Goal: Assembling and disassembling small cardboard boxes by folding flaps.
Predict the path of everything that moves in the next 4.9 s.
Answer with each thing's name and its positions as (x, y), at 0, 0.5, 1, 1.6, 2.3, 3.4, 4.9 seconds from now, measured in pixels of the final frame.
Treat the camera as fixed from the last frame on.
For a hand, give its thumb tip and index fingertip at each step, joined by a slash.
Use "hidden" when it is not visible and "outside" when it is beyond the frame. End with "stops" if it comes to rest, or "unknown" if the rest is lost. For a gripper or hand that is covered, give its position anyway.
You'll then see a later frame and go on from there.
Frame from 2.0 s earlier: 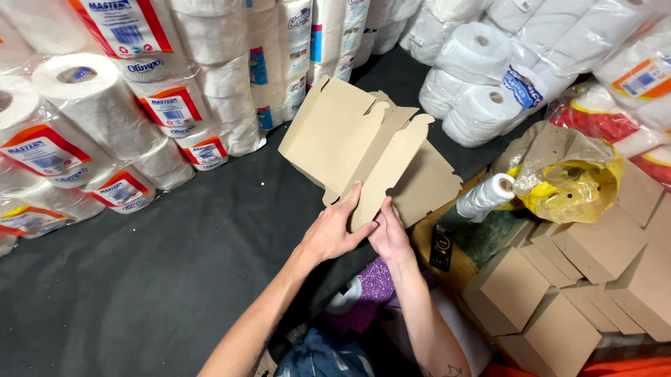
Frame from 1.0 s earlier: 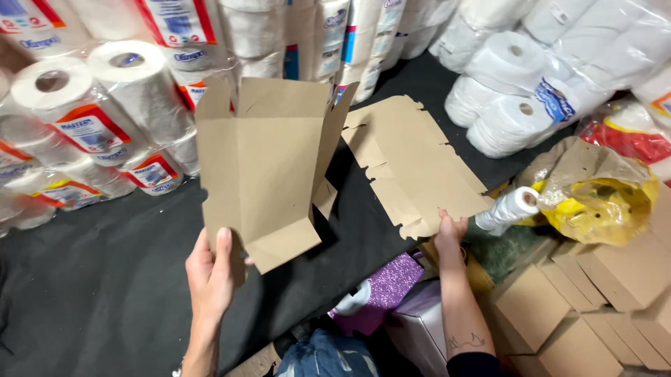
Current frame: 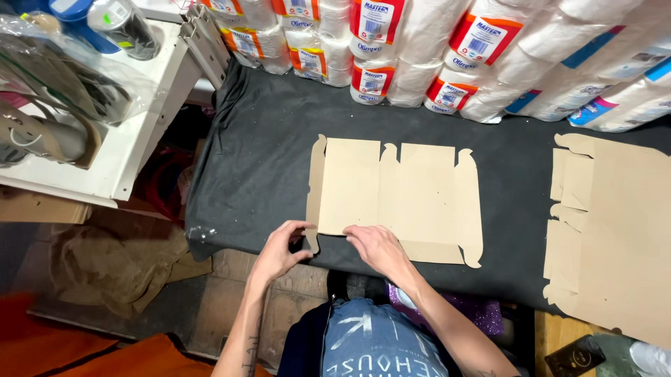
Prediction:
brown fold-up cardboard box: (394, 201) (394, 199) (397, 198) (396, 197) (390, 198) (346, 200) (365, 185)
left hand: (317, 263)/(313, 223) (313, 227)/(310, 230) (329, 230)/(324, 233) (366, 233)/(361, 234) (338, 250)/(340, 246) (352, 286)/(371, 278) (409, 233)/(402, 243)
right hand: (348, 240)/(343, 234) (352, 230)/(350, 231) (354, 233)/(350, 228) (392, 265)/(381, 228) (402, 235)/(396, 243) (414, 220)/(403, 207) (425, 253)/(425, 251)

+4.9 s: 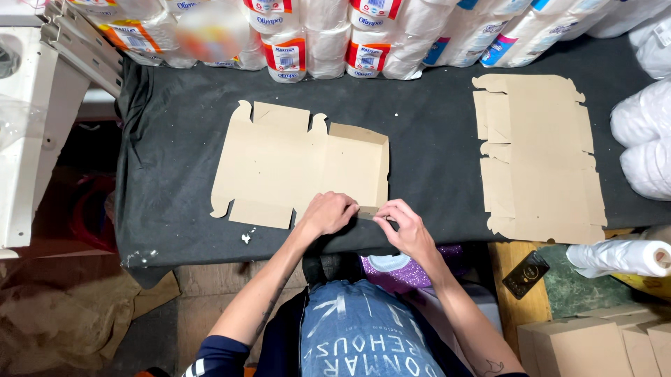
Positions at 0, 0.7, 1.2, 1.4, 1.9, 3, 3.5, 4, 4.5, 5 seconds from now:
left hand: (358, 204)/(354, 216) (357, 212)/(351, 213) (320, 239)/(326, 206) (284, 249)/(291, 205) (280, 203)/(283, 206) (293, 207)/(291, 208) (259, 254)/(257, 212) (260, 224)/(261, 222) stops
right hand: (376, 220)/(376, 218) (369, 218)/(365, 208) (378, 212)/(374, 210) (393, 200)/(387, 199) (328, 215)/(327, 208) (306, 206)/(297, 195) (294, 222)/(283, 213) (278, 216)/(274, 210) (290, 217)/(271, 200) (288, 216)/(271, 199)

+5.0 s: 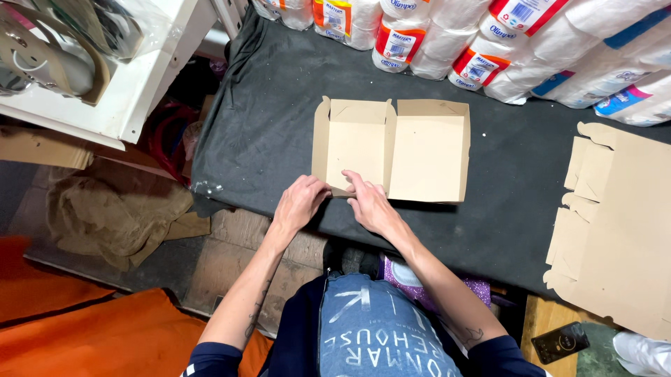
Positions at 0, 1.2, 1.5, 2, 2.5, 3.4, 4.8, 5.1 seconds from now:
brown fold-up cardboard box: (390, 151) (396, 152) (396, 150) (335, 139) (348, 159) (351, 152) (339, 152) (345, 149)
left hand: (327, 195)/(327, 193) (336, 197)/(335, 185) (319, 204)/(325, 188) (337, 213)/(344, 212) (339, 251)/(357, 214) (385, 209)/(379, 215) (337, 204)/(334, 204) (343, 206)/(338, 209)
right hand: (352, 196)/(342, 175) (348, 199)/(342, 177) (348, 200)/(340, 189) (384, 203)/(366, 196) (414, 211)/(402, 185) (399, 219)/(403, 220) (360, 212)/(363, 213) (361, 209)/(362, 211)

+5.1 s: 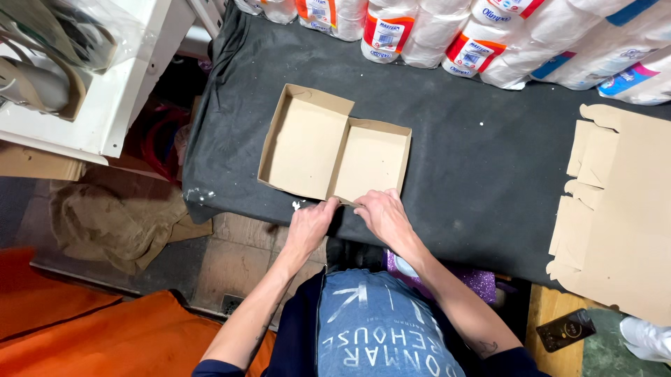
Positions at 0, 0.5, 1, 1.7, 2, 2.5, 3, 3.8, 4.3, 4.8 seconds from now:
brown fold-up cardboard box: (335, 149) (342, 146) (343, 147) (344, 149) (345, 147) (344, 149) (383, 161) (379, 185) (573, 309) outside
left hand: (336, 208)/(331, 211) (330, 212)/(335, 212) (335, 211)/(338, 213) (326, 208)/(330, 203) (326, 208)/(330, 201) (325, 205)/(312, 210) (350, 212)/(340, 178) (375, 242)/(378, 207) (386, 221)/(388, 205) unknown
right hand: (355, 209)/(356, 211) (355, 213)/(350, 201) (352, 213)/(348, 201) (351, 212)/(350, 208) (349, 210)/(347, 204) (362, 212)/(366, 206) (434, 161)/(440, 152) (429, 166)/(435, 172) (530, 357)/(552, 338) outside

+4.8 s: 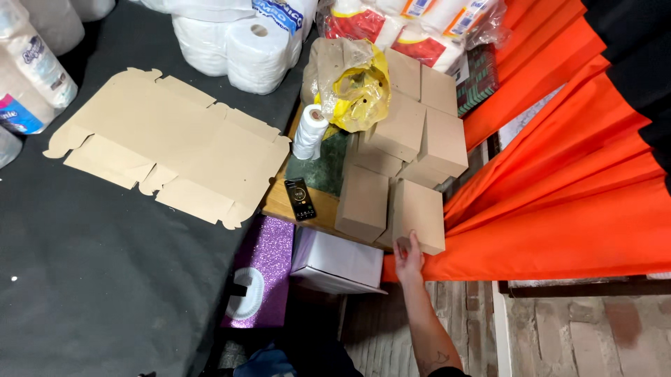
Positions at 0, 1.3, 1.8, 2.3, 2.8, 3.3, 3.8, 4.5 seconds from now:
brown fold-up cardboard box: (171, 147) (184, 142) outside outside outside outside outside outside
right hand: (412, 232)/(411, 236) (206, 199)/(220, 197) (161, 359)/(166, 364) outside outside outside outside outside

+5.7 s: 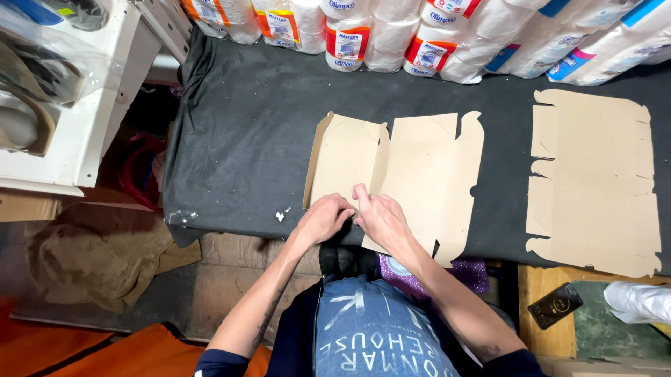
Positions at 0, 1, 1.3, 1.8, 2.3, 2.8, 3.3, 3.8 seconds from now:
brown fold-up cardboard box: (396, 183) (370, 167) (370, 166) (341, 153) (320, 140) (329, 144) (324, 136) (338, 142)
left hand: (352, 210)/(351, 218) (327, 232)/(326, 212) (331, 232)/(327, 219) (332, 251)/(333, 218) (346, 236)/(343, 231) (337, 232)/(338, 213) (355, 201)/(344, 200) (369, 198)/(364, 208)
right hand: (358, 219)/(355, 199) (349, 273)/(345, 262) (348, 267)/(342, 248) (369, 211)/(373, 189) (364, 231)/(345, 212) (388, 238)/(385, 234) (379, 227)/(380, 223) (393, 212)/(396, 212)

